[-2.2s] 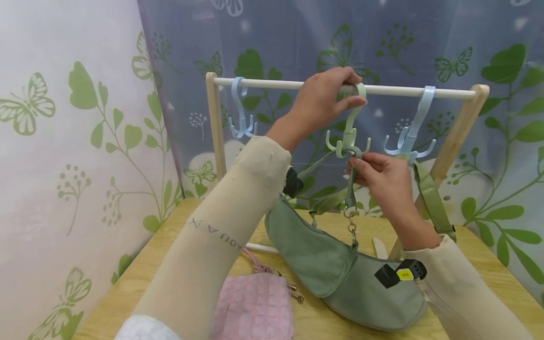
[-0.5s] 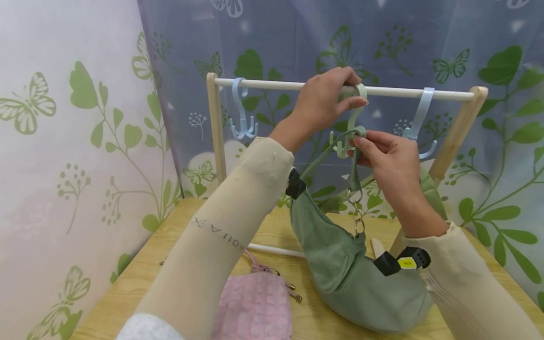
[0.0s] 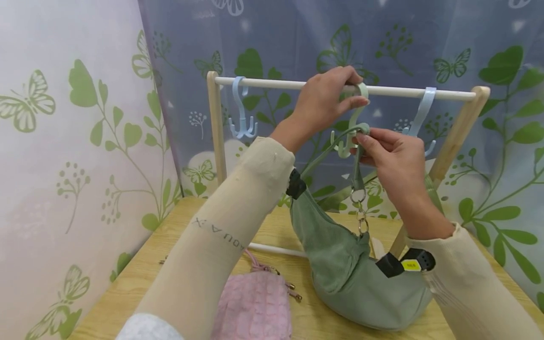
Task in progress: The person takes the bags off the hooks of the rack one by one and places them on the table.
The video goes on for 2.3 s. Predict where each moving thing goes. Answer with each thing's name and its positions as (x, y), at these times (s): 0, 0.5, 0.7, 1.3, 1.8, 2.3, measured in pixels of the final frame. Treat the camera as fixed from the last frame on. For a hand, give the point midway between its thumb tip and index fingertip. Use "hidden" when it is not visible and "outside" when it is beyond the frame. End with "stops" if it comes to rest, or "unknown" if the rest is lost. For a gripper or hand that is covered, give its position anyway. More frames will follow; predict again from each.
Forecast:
green corduroy shoulder bag: (332, 249) (337, 253) (338, 255) (344, 264) (346, 268) (347, 273)
right hand: (354, 135) (362, 135) (365, 135) (369, 138) (377, 143) (379, 150)

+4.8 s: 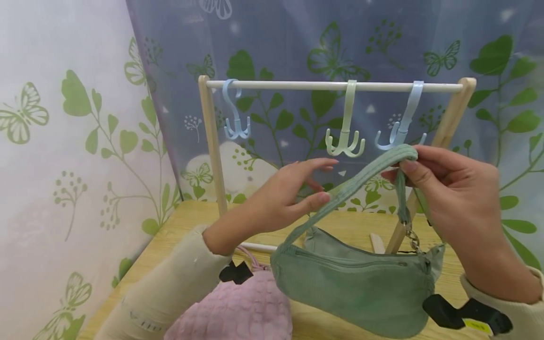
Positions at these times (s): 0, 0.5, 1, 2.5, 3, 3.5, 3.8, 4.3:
green corduroy shoulder bag: (354, 289) (358, 293) (359, 297) (359, 314) (365, 323) (376, 327) (370, 328) (355, 316)
left hand: (330, 179) (328, 217) (322, 226) (323, 257) (329, 263) (341, 267) (339, 272) (330, 252)
right hand: (394, 156) (398, 164) (399, 170) (411, 183) (422, 191) (433, 188) (417, 200) (399, 203)

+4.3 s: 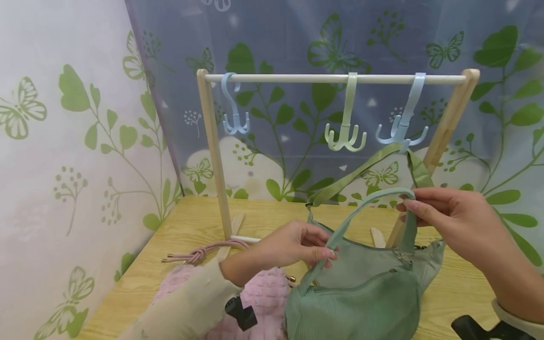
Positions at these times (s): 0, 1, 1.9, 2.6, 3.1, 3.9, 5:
green corduroy shoulder bag: (355, 310) (348, 306) (346, 309) (348, 314) (347, 315) stops
left hand: (330, 247) (310, 235) (299, 257) (302, 266) (297, 278) (291, 280) (308, 265)
right hand: (400, 198) (370, 209) (352, 240) (361, 275) (363, 286) (360, 307) (349, 280)

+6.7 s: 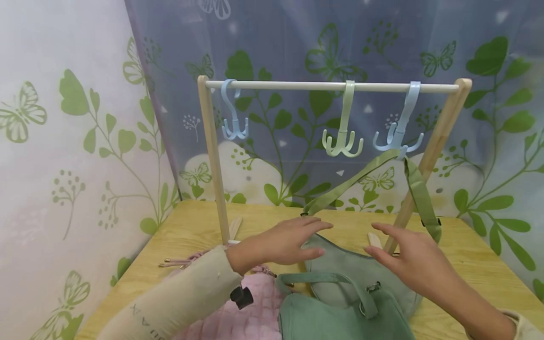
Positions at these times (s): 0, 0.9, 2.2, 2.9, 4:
left hand: (325, 235) (339, 207) (365, 144) (388, 119) (406, 93)
right hand: (362, 234) (383, 211) (411, 182) (406, 172) (398, 162)

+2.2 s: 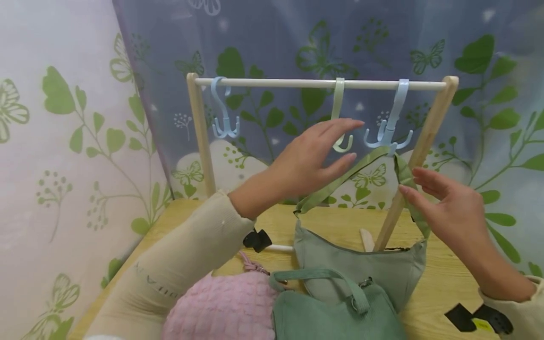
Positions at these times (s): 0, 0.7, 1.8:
left hand: (355, 142) (377, 117) (395, 90)
right hand: (401, 179) (396, 169) (388, 160)

